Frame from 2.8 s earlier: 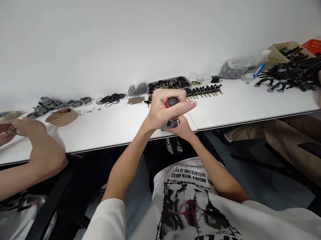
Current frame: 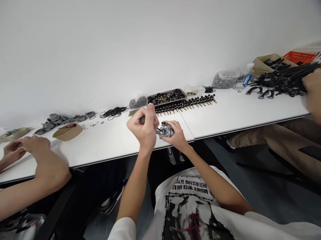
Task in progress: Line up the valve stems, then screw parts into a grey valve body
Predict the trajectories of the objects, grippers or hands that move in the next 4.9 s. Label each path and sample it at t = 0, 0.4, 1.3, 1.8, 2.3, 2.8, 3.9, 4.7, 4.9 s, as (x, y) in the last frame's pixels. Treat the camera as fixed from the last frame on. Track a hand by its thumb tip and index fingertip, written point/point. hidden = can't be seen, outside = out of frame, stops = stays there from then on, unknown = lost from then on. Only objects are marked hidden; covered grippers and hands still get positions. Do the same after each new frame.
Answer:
red and black screwdriver: (148, 124) (146, 124) (150, 124) (158, 125) (157, 122) (155, 126) (165, 125) (162, 127) (162, 123)
left hand: (157, 104)/(152, 124) (144, 119)/(135, 122) (158, 126)/(145, 128) (171, 111)/(164, 127) (170, 134)/(157, 128) (166, 109)/(162, 128) (185, 123)/(165, 132) (173, 113)/(165, 131) (180, 122)/(162, 131)

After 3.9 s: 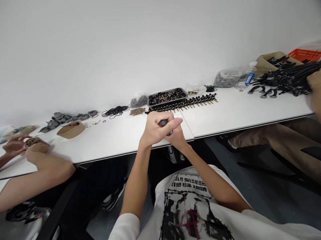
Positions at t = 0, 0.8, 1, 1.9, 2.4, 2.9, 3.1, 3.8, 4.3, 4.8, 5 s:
red and black screwdriver: (164, 124) (161, 125) (161, 122) (166, 123) (153, 118) (157, 114) (159, 114) (156, 117) (155, 117) (159, 117) (157, 119)
left hand: (183, 122)/(164, 131) (172, 112)/(164, 129) (179, 121)/(161, 129) (183, 115)/(167, 131) (162, 104)/(149, 117) (173, 103)/(160, 121) (176, 110)/(158, 121) (169, 102)/(161, 121) (168, 107)/(152, 118) (174, 107)/(163, 125) (167, 117)/(151, 123)

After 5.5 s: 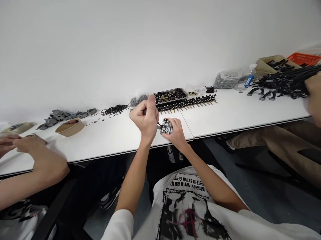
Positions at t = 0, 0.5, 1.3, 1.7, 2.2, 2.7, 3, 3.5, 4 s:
red and black screwdriver: (151, 117) (156, 116) (155, 116) (151, 110) (156, 111) (137, 123) stops
grey valve body: (166, 127) (166, 127) (166, 127) (167, 128) (166, 127) (166, 128) (190, 118) (244, 102) (249, 100)
left hand: (156, 96)/(155, 116) (154, 105)/(147, 111) (158, 108)/(149, 113) (161, 86)/(155, 104) (161, 90)/(154, 102) (124, 112)/(128, 112) (130, 113)/(129, 117) stops
right hand: (164, 131)/(165, 119) (165, 131)/(165, 119) (165, 131)/(165, 119) (165, 131)/(166, 119) (165, 131)/(165, 119) (165, 132)/(165, 119) (185, 121)/(189, 110) (238, 95)/(245, 94) (242, 92)/(242, 89)

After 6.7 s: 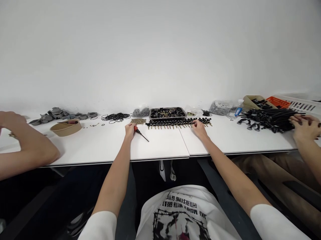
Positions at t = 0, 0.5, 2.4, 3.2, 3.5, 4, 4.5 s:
left hand: (135, 121)/(135, 121) (134, 123)/(132, 125) (143, 109)/(142, 112) (142, 108)/(140, 111) (142, 114)/(141, 110) (143, 115)/(141, 110) (137, 116)/(135, 110)
right hand: (194, 125)/(192, 123) (193, 126)/(191, 123) (145, 108)/(145, 110) (144, 110)/(143, 111) (143, 111)/(142, 110) (156, 101)/(151, 103) (150, 106)/(150, 105)

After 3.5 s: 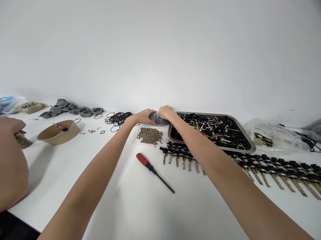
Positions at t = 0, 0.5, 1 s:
left hand: (157, 123)/(157, 113) (159, 121)/(158, 111) (150, 123)/(149, 111)
right hand: (160, 114)/(160, 112) (188, 106)/(176, 108) (174, 114)/(172, 109)

